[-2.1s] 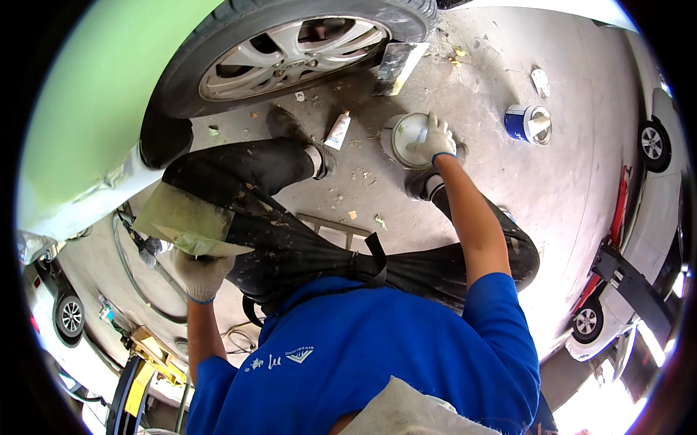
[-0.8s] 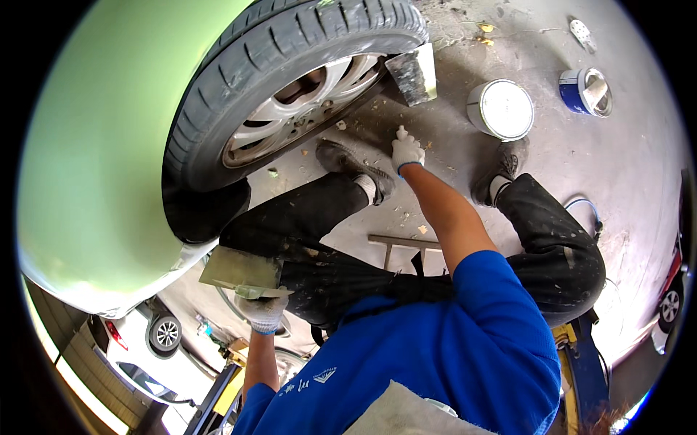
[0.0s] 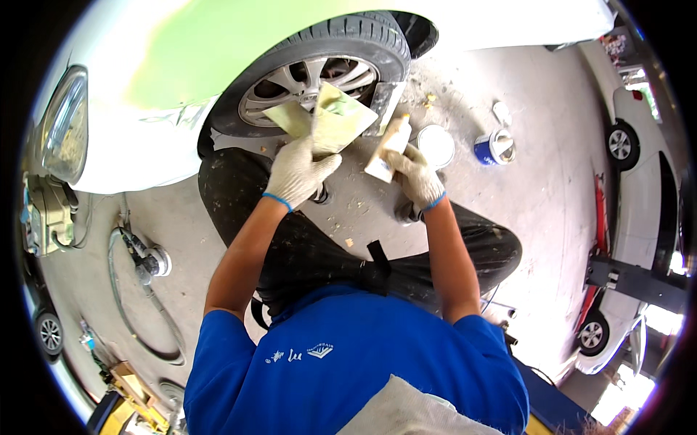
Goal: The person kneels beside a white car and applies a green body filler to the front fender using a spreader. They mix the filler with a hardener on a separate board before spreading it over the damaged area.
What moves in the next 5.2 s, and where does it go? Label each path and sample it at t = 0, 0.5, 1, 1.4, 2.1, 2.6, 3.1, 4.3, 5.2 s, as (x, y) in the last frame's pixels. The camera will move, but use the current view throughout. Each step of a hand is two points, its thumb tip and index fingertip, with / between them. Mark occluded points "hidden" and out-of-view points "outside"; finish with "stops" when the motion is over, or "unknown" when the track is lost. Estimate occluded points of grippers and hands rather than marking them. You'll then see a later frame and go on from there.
white hardener tube: (389, 148) (371, 178) (373, 183) (376, 188) (380, 190) (385, 193) (387, 196) (439, 140) hidden
rectangular filler spreader: (289, 117) (308, 133) (319, 132) (325, 133) (328, 136) (332, 137) (317, 132) (377, 130) (438, 142)
triangular putty knife with green filler: (339, 119) (351, 138) (360, 144) (362, 149) (365, 152) (366, 155) (358, 145) (366, 161) (381, 131)
left hand: (340, 162)/(327, 151) (343, 174)/(336, 162) (347, 176)/(336, 165) (346, 178)/(338, 166) (347, 182)/(338, 169) (346, 182)/(340, 168) (345, 175)/(336, 163) (362, 203)/(364, 186) (352, 175)/(362, 147)
right hand: (390, 154)/(382, 146) (366, 188)/(362, 179) (363, 178)/(362, 179) (368, 173)/(365, 180) (367, 175)/(366, 183) (372, 177)/(368, 188) (378, 180)/(374, 186) (391, 148)/(384, 140) (457, 147)/(451, 124)

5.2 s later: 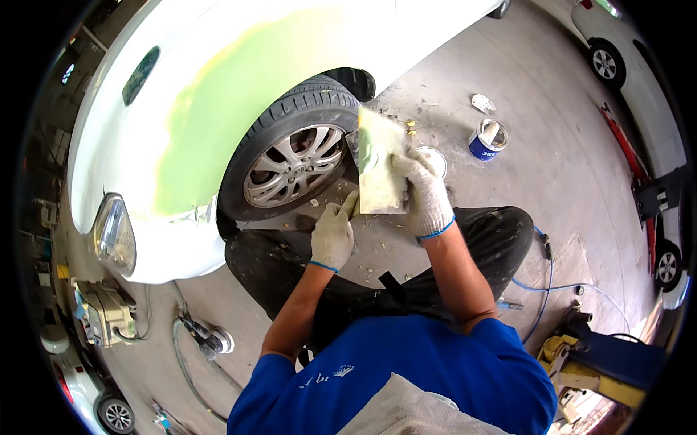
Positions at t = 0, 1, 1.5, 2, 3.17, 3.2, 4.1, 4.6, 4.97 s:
rectangular filler spreader: (381, 163) (354, 148) (353, 148) (346, 175) (354, 154) (358, 150) (349, 140) (355, 150) (359, 137)
triangular putty knife with green filler: (353, 174) (329, 166) (334, 172) (343, 154) (342, 176) (345, 174) (340, 172) (342, 176) (342, 167)
left hand: (345, 219)/(343, 193) (347, 203)/(341, 186) (352, 207)/(348, 194) (355, 202)/(350, 190) (356, 210)/(351, 200) stops
right hand: (396, 159)/(387, 143) (389, 179)/(365, 159) (392, 164)/(372, 146) (388, 180)/(366, 162) (392, 167)/(368, 149) (390, 164)/(367, 147) (388, 157)/(367, 139) (389, 177)/(371, 154) (396, 154)/(377, 139)

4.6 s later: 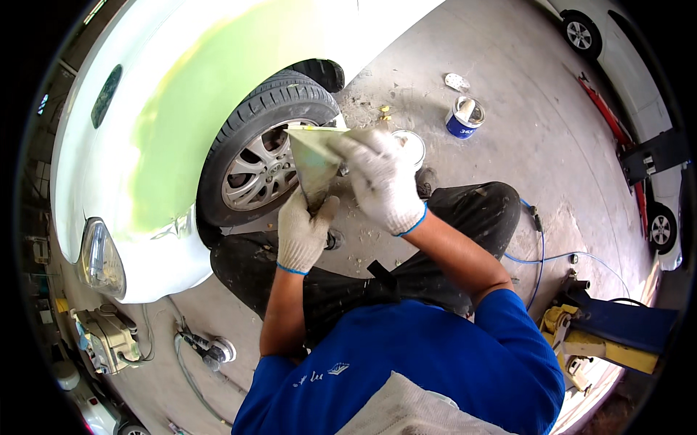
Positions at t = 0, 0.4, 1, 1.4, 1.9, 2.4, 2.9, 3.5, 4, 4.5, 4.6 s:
rectangular filler spreader: (321, 141) (325, 128) (331, 144) (321, 159) (323, 134) (326, 137) (334, 133) (326, 130) (325, 141) (338, 132) (327, 151)
triangular putty knife with green filler: (314, 170) (312, 161) (323, 163) (313, 154) (323, 161) (320, 161) (315, 158) (320, 158) (321, 164) (315, 158) (317, 152)
right hand: (359, 165)/(338, 143) (364, 141)/(343, 127) (370, 159)/(345, 146) (364, 164)/(337, 152) (365, 141)/(341, 129) (365, 159)/(342, 142) (369, 150)/(348, 135) (364, 144)/(342, 130) (363, 161)/(342, 140) (372, 149)/(354, 131) (361, 168)/(339, 153)

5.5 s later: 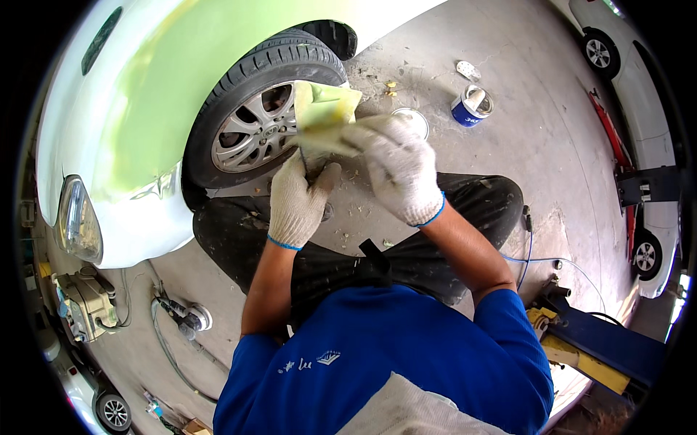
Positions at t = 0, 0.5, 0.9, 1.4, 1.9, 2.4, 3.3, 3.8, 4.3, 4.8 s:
rectangular filler spreader: (327, 138) (349, 89) (350, 93) (362, 89) (337, 122) (324, 131) (345, 121) (354, 91) (336, 117) (337, 118)
right hand: (377, 147)/(353, 121) (391, 105)/(373, 84) (379, 137)/(365, 108) (395, 117)/(377, 94) (379, 132)/(356, 109) (368, 148)/(345, 127) (384, 139)/(363, 115) (392, 107)/(373, 88) (379, 132)/(355, 109) (384, 135)/(359, 114)

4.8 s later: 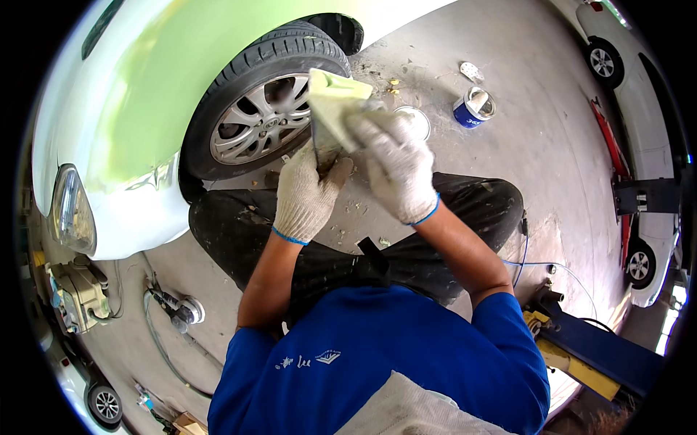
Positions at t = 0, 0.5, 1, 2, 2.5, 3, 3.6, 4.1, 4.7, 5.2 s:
rectangular filler spreader: (340, 117) (348, 86) (357, 94) (338, 131) (380, 123) (398, 100) (392, 99) (383, 97) (394, 100) (412, 78)
triangular putty knife with green filler: (330, 107) (340, 122) (332, 116) (338, 107) (324, 113) (321, 132) (346, 141) (343, 141) (311, 124) (325, 129)
left hand: (345, 162)/(337, 149) (350, 165)/(341, 149) (344, 163)/(337, 143) (351, 163)/(344, 150) (329, 150)/(322, 118) (329, 174)/(324, 144) (349, 179)/(339, 167) (348, 181)/(336, 172) (329, 164)/(316, 154) (339, 170)/(328, 158)
right hand: (387, 136)/(363, 114) (396, 113)/(374, 89) (385, 135)/(366, 110) (384, 141)/(361, 118) (396, 118)/(388, 101) (418, 101)/(412, 78) (410, 113)/(398, 92) (404, 117)/(393, 97) (409, 111)/(402, 99) (428, 95)/(428, 74)

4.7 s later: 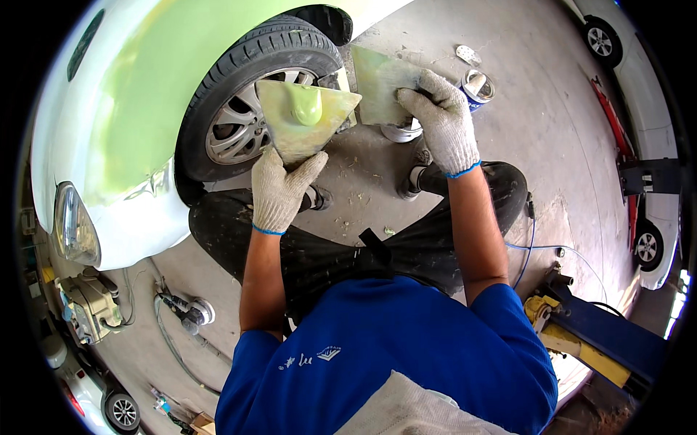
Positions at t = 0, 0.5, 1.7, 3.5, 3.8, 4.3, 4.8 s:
rectangular filler spreader: (387, 87) (404, 63) (385, 96) (358, 80) (329, 107) (356, 76) (328, 113)
triangular putty knife with green filler: (303, 117) (318, 121) (393, 171) (324, 118) (316, 110) (326, 111) (321, 102)
left hand: (323, 157)/(311, 147) (335, 162)/(323, 150) (380, 214)/(367, 186) (344, 163)/(335, 147) (339, 156)/(331, 147) stops
right hand: (402, 97)/(395, 85) (421, 80)/(420, 59) (385, 97)/(367, 94) (392, 89)/(372, 74) (375, 129)/(354, 107) (394, 92)/(373, 71) (372, 126)/(346, 103)

